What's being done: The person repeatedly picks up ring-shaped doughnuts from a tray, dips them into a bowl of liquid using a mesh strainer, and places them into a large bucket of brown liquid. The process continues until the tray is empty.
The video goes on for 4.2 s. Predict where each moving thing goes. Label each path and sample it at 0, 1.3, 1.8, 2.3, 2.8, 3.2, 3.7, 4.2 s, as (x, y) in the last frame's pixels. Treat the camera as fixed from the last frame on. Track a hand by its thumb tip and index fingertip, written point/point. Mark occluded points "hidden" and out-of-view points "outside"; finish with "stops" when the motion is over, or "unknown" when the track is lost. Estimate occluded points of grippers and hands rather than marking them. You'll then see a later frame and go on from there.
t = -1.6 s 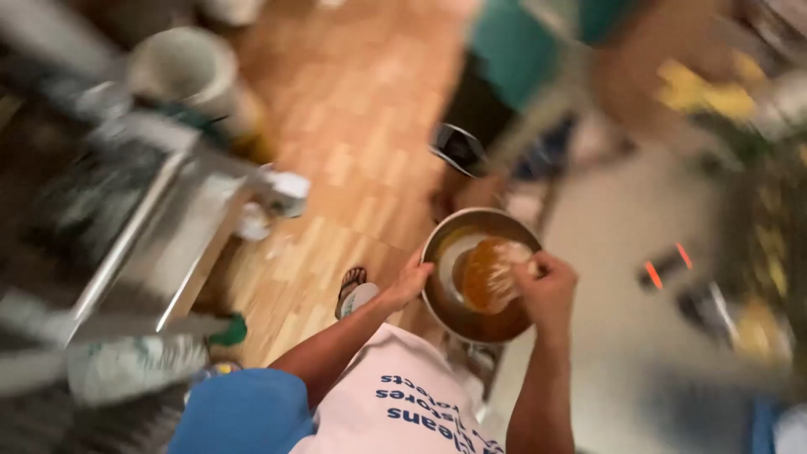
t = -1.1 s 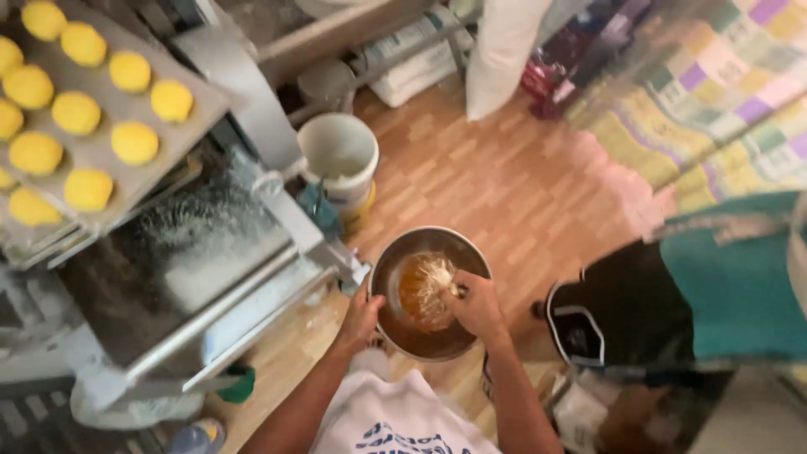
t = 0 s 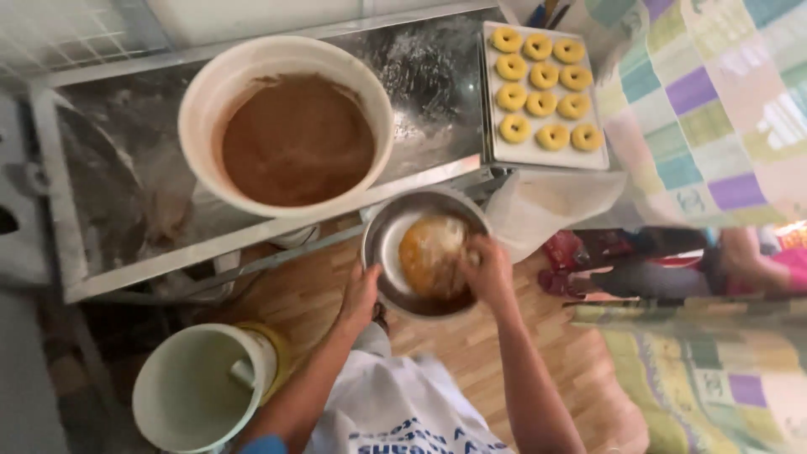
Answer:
steel bowl: (427, 252) (393, 147) (399, 126) stops
clear plastic bag of yellow liquid: (435, 256) (395, 133) (402, 125) (397, 132) (399, 123) (404, 128) (397, 135) (395, 141)
left hand: (385, 259)/(374, 248) (383, 169)/(376, 179) (384, 140)/(369, 138) (402, 135)/(397, 140) (413, 133)/(410, 127) (423, 124)/(417, 122) (410, 134)/(408, 135) (411, 141)/(408, 148)
right hand: (460, 255)/(467, 248) (404, 123)/(407, 127) (416, 123)/(425, 118) (408, 133)/(406, 134) (413, 127)/(412, 129) (418, 138)/(426, 144) (412, 149)/(418, 151) (410, 146)/(412, 151)

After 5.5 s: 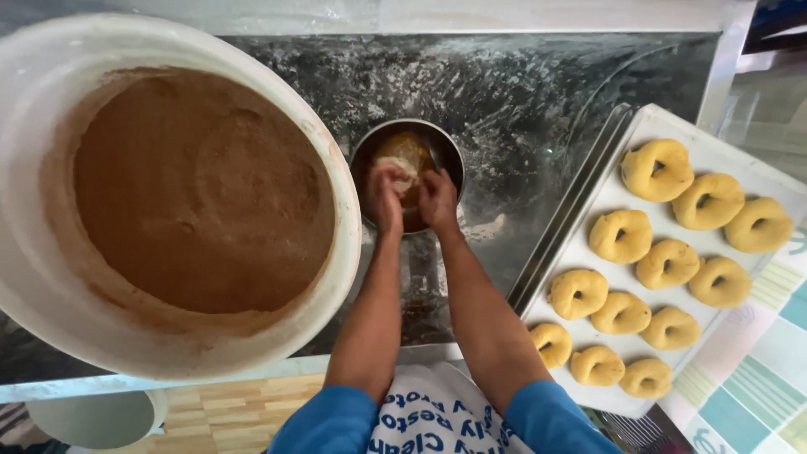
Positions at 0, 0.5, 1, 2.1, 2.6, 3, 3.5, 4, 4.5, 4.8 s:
clear plastic bag of yellow liquid: (403, 168) (407, 173) (403, 175) (412, 177) (420, 180) (419, 183) (420, 194) (414, 201) (413, 206) (410, 193)
left hand: (383, 172)/(396, 174) (387, 181)/(385, 176) (409, 183)/(397, 158) (402, 202)/(403, 203) (382, 158)/(384, 161) (366, 153)/(370, 157) (387, 192)/(387, 192) (384, 213)/(380, 203) (382, 223)/(381, 216) (384, 197)/(378, 185)
right hand: (420, 182)/(418, 179) (431, 185)/(433, 185) (431, 191)/(432, 192) (439, 185)/(440, 192) (441, 210)/(447, 209) (458, 208)/(458, 201) (465, 195)/(464, 193) (452, 208)/(468, 210) (446, 211)/(469, 207) (447, 197)/(447, 197)

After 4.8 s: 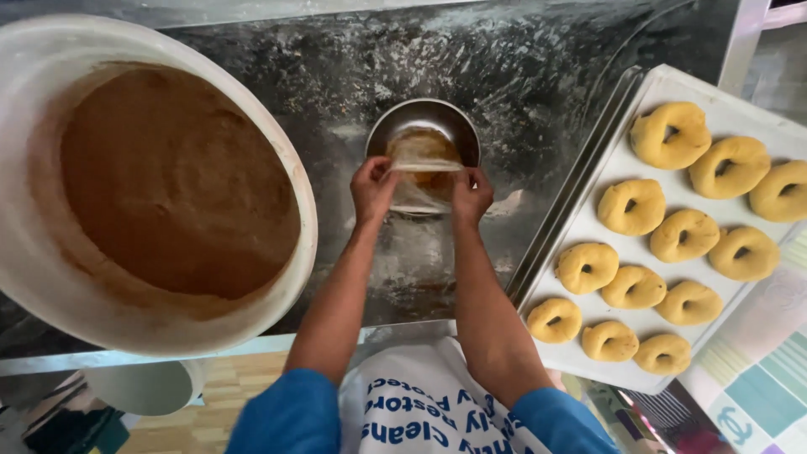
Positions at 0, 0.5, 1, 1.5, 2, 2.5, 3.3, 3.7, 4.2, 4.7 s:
clear plastic bag of yellow liquid: (422, 169) (426, 165) (434, 169) (439, 162) stops
yellow ring doughnut: (586, 267) (586, 267) (586, 267) (586, 267) (586, 267) (586, 267) (586, 267) (586, 267) (586, 267) (594, 299)
left hand: (396, 174)/(390, 162) (415, 193)/(397, 171) (409, 160)/(410, 156) (414, 161)/(422, 151) (418, 172)/(431, 138) (430, 167)/(440, 145) (432, 172)/(444, 148) (425, 186)/(425, 152) (412, 220)/(415, 208) (414, 251)/(418, 239)
right hand: (460, 173)/(460, 173) (460, 189)/(466, 191) (470, 159)/(469, 170) (478, 156)/(485, 142) (451, 180)/(466, 166) (471, 172)/(491, 157) (483, 179)/(482, 166) (497, 228)/(491, 206) (597, 289)/(619, 248) (593, 304)/(618, 287)

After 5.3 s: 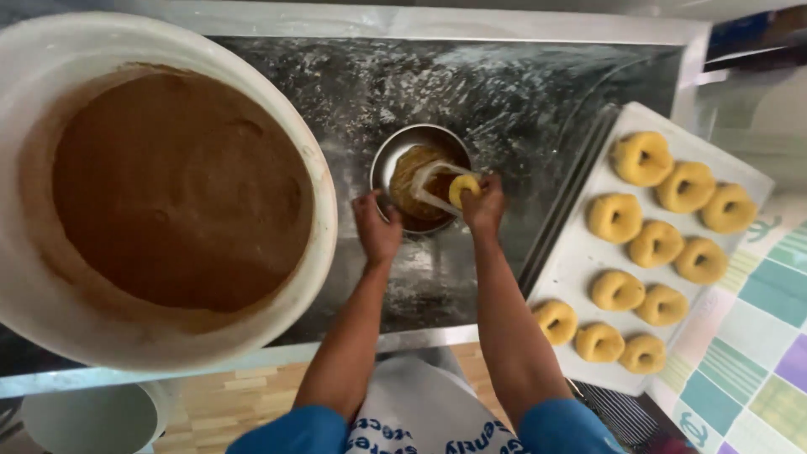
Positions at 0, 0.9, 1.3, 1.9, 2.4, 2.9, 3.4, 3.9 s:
steel bowl: (422, 179) (422, 179) (422, 179) (422, 179) (422, 179) (421, 179) (428, 182) (457, 207)
clear plastic bag of yellow liquid: (427, 184) (433, 181) (435, 181) (437, 185) (429, 186) (426, 187) (432, 188) (463, 205)
yellow ring doughnut: (464, 192) (435, 191) (442, 189) (438, 191) (434, 194) (442, 190) (447, 195) (494, 227)
left hand: (389, 208)/(380, 192) (420, 193)/(416, 191) (418, 196)/(414, 195) (413, 194)/(411, 193) (390, 192)/(386, 193) (388, 186)/(356, 170) (378, 184)/(379, 180) (415, 261)/(385, 223)
right hand: (466, 192)/(479, 185) (443, 185)/(450, 182) (446, 185)/(451, 185) (427, 197)/(442, 195) (437, 204)/(450, 200) (445, 193)/(457, 189) (448, 197)/(460, 194) (501, 228)/(514, 221)

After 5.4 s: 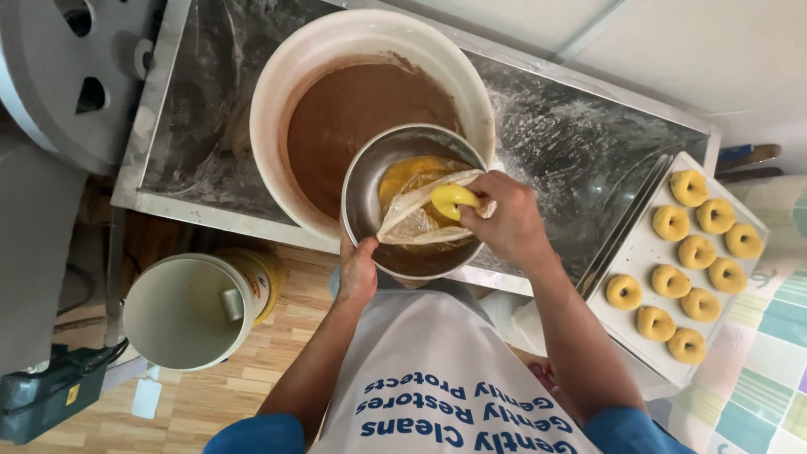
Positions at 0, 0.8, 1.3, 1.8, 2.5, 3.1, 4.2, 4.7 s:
steel bowl: (417, 202) (368, 190) (317, 216) (377, 201) (465, 222) (521, 250) (577, 268) (540, 251)
clear plastic bag of yellow liquid: (424, 203) (371, 191) (332, 211) (387, 199) (485, 226) (543, 255) (596, 273) (558, 255)
yellow ring doughnut: (455, 201) (423, 189) (404, 119) (375, 112) stops
yellow ring doughnut: (623, 291) (623, 291) (623, 291) (623, 291) (623, 291) (613, 291) (574, 275) (557, 260)
left hand: (384, 235)/(351, 199) (333, 229)/(296, 199) (283, 256)/(253, 243) (337, 232)/(318, 206) (430, 234)/(409, 210) (496, 268)/(476, 246) (554, 288)/(539, 261) (512, 276)/(501, 255)
right hand: (462, 214)/(468, 196) (422, 187)/(427, 170) (414, 105)/(421, 98) (412, 211)/(408, 212) (579, 238)/(575, 206) (622, 292)/(633, 283) (609, 282)/(612, 274) (598, 280)/(604, 263)

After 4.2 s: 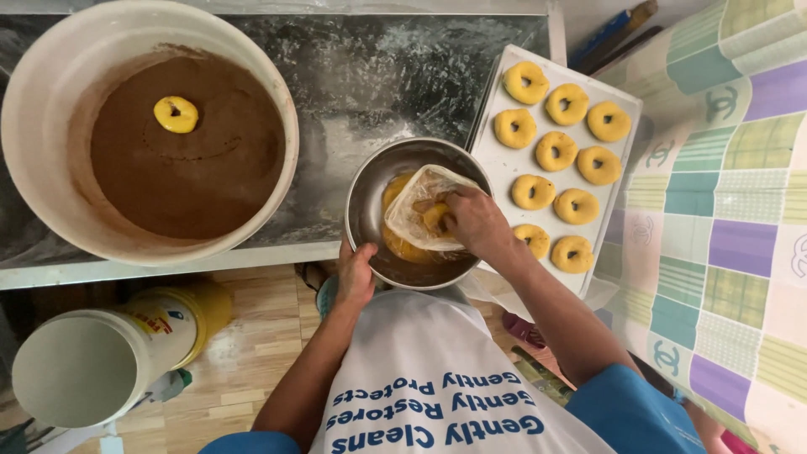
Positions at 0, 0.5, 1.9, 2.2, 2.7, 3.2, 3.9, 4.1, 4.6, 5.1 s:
steel bowl: (420, 213) (360, 209) (270, 207) (343, 204) (411, 212) (432, 213) (408, 217) (384, 216) (290, 211) (204, 213)
clear plastic bag of yellow liquid: (424, 214) (365, 209) (286, 208) (360, 207) (425, 213) (437, 213) (412, 216) (388, 216) (300, 210) (216, 211)
yellow ring doughnut: (438, 219) (387, 212) (231, 118) stops
yellow ring doughnut: (531, 241) (531, 241) (531, 241) (531, 241) (523, 247) (461, 219) (419, 216) (393, 220) (282, 201) (151, 193)
left hand: (378, 244)/(362, 220) (321, 247)/(308, 227) (225, 243)/(209, 233) (302, 240)/(283, 217) (371, 239)/(347, 221) (394, 244)/(374, 220) (372, 248)/(345, 227) (346, 252)/(315, 230) (262, 254)/(230, 229) (177, 258)/(147, 229)
right hand: (444, 219)/(449, 209) (378, 226)/(373, 206) (457, 174)/(456, 150) (535, 243)/(534, 225) (532, 247)/(542, 241) (470, 222)/(469, 200) (426, 225)/(433, 213) (403, 229)/(410, 211) (298, 206)/(272, 189) (172, 191)/(130, 180)

